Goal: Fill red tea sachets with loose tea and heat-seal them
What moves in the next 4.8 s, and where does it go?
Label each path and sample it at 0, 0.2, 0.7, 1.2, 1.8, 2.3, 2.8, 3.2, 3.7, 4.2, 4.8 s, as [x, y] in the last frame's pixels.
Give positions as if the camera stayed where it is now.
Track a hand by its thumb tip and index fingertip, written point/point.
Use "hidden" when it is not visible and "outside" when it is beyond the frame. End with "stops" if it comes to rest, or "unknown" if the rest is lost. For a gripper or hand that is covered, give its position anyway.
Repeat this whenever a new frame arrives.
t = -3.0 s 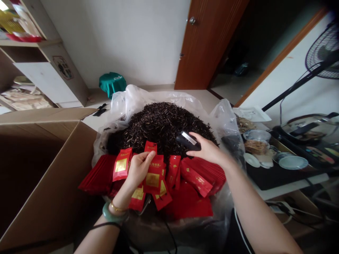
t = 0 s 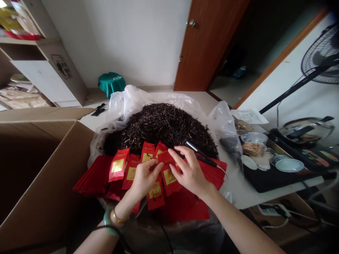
red sachet with gold label: [167, 162] [166, 166] [166, 170] [169, 166] [171, 178] [171, 174] [171, 166] [173, 169] [171, 166] [160, 162] [158, 161]
left hand: [163, 164]/[159, 173] [162, 164]/[158, 174] [160, 165]/[165, 162] [165, 165]/[169, 165] [167, 174]/[168, 178] [166, 174]/[168, 168] [166, 173]/[166, 158] [170, 175]/[174, 162] [163, 171]/[173, 162] [158, 169]/[164, 164] [157, 164]/[156, 162]
right hand: [173, 164]/[167, 149] [172, 164]/[166, 149] [170, 164]/[168, 164] [171, 169]/[175, 177] [164, 189]/[163, 191] [166, 179]/[158, 180] [175, 163]/[163, 165] [175, 159]/[157, 167] [182, 156]/[156, 168] [172, 148]/[154, 156] [181, 144]/[173, 132]

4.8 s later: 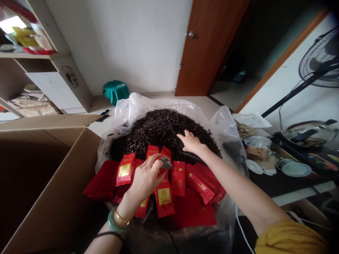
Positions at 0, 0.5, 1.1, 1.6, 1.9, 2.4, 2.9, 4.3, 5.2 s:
red sachet with gold label: [164, 164] [163, 163] [162, 161] [161, 156] [159, 158] [160, 160] [160, 159] [159, 158] [163, 165]
pinch of dark tea leaves: hidden hidden [178, 135] [169, 139] [163, 148] [164, 150] [161, 151] [159, 152] [164, 160]
left hand: [162, 168]/[162, 166] [164, 167]/[160, 165] [162, 167]/[159, 165] [162, 163]/[157, 159] [160, 162]/[157, 157] [159, 162]/[158, 155] [160, 161]/[158, 155] [164, 162]/[157, 157] [163, 168]/[160, 163]
right hand: [185, 148]/[177, 136] [183, 148]/[175, 136] [180, 140]/[175, 134] [169, 146]/[163, 139] [166, 152]/[156, 149] [164, 152]/[157, 153] [164, 150]/[153, 150] [173, 152]/[169, 151] [169, 165]/[171, 169]

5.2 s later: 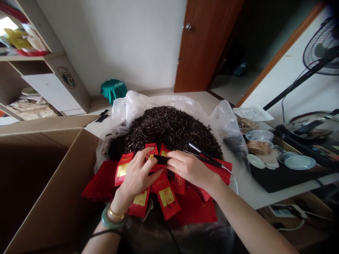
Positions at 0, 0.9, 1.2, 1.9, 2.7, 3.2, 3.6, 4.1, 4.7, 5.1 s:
red sachet with gold label: [160, 164] [164, 172] [162, 171] [162, 164] [166, 165] [164, 165] [163, 164] [163, 167] [162, 178] [160, 179]
left hand: [161, 167]/[157, 162] [163, 173]/[158, 176] [162, 173]/[157, 174] [166, 170]/[158, 153] [166, 171]/[162, 155] [166, 170]/[159, 156] [165, 169]/[156, 155] [170, 171]/[157, 156] [159, 158]/[157, 154] [158, 157]/[157, 152]
right hand: [167, 164]/[168, 168] [176, 170]/[174, 175] [174, 171]/[172, 175] [165, 172]/[171, 172] [173, 154]/[168, 154] [166, 161]/[163, 156] [169, 157]/[166, 157] [165, 162]/[163, 158] [161, 167]/[163, 157] [165, 165]/[163, 165]

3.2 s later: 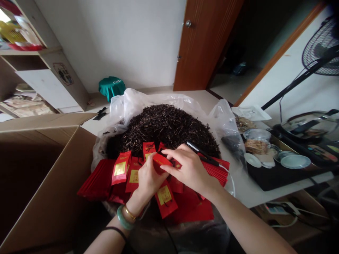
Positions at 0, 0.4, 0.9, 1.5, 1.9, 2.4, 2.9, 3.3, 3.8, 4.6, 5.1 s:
black handheld heat sealer: [201, 154] [201, 154] [201, 154] [201, 154] [201, 154] [201, 154] [201, 154] [201, 154] [201, 154] [194, 145] [175, 164]
red sachet with gold label: [162, 164] [161, 163] [161, 166] [160, 177] [158, 178] [160, 173] [167, 166] [163, 178] [163, 175] [159, 170] [166, 180]
left hand: [164, 169]/[157, 154] [163, 168]/[154, 153] [167, 169]/[155, 155] [157, 157]/[155, 153] [156, 156]/[154, 151] [160, 158]/[157, 159] [178, 185]/[172, 180] [167, 167]/[168, 164] [169, 169]/[168, 163] [170, 168]/[169, 164] [179, 182]/[176, 176]
right hand: [164, 160]/[161, 155] [167, 156]/[164, 156] [163, 160]/[160, 157] [159, 166]/[161, 156] [162, 164]/[161, 163] [161, 159]/[163, 161] [167, 152]/[169, 154] [162, 160]/[166, 164] [162, 161]/[164, 163] [195, 151]/[195, 144] [177, 172]/[170, 157]

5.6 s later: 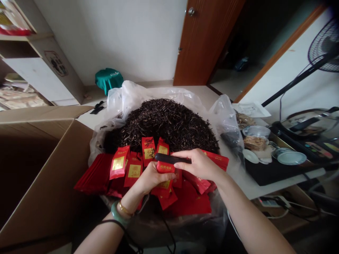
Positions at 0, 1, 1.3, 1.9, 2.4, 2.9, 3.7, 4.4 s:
black handheld heat sealer: [173, 159] [170, 158] [169, 155] [177, 147] [189, 141] [195, 149] stops
red sachet with gold label: [165, 176] [164, 176] [162, 177] [167, 185] [145, 166] [148, 169] hidden hidden
left hand: [179, 176]/[175, 172] [179, 177]/[174, 173] [173, 164]/[170, 163] [167, 157]/[167, 169] [142, 145]/[140, 156] [144, 149]/[141, 140] [167, 169]/[172, 165] [166, 171]/[170, 168]
right hand: [174, 164]/[168, 155] [171, 165]/[165, 156] [171, 162]/[167, 151] [170, 157]/[167, 150] [188, 148]/[191, 137] [177, 183]/[173, 161] [176, 188]/[172, 171] [176, 185]/[169, 170]

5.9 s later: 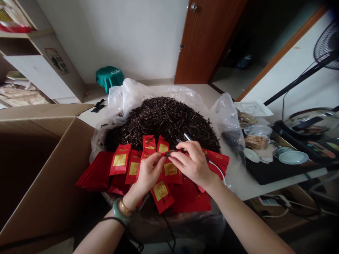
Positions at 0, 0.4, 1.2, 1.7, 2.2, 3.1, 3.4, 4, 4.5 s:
red sachet with gold label: [171, 166] [170, 164] [167, 165] [172, 165] [171, 159] [171, 159] [171, 160] [165, 156] [161, 157]
left hand: [165, 158]/[165, 163] [163, 162]/[169, 152] [167, 169]/[168, 169] [169, 175]/[171, 171] [162, 160]/[168, 150] [163, 160]/[168, 150] [165, 162]/[171, 152] [159, 162]/[171, 158] [157, 161]/[163, 161]
right hand: [173, 156]/[170, 155] [175, 156]/[172, 162] [171, 171]/[166, 169] [168, 176]/[167, 179] [165, 163]/[158, 166] [163, 165]/[171, 170] [164, 166]/[172, 172] [171, 146]/[153, 164] [164, 151]/[158, 163]

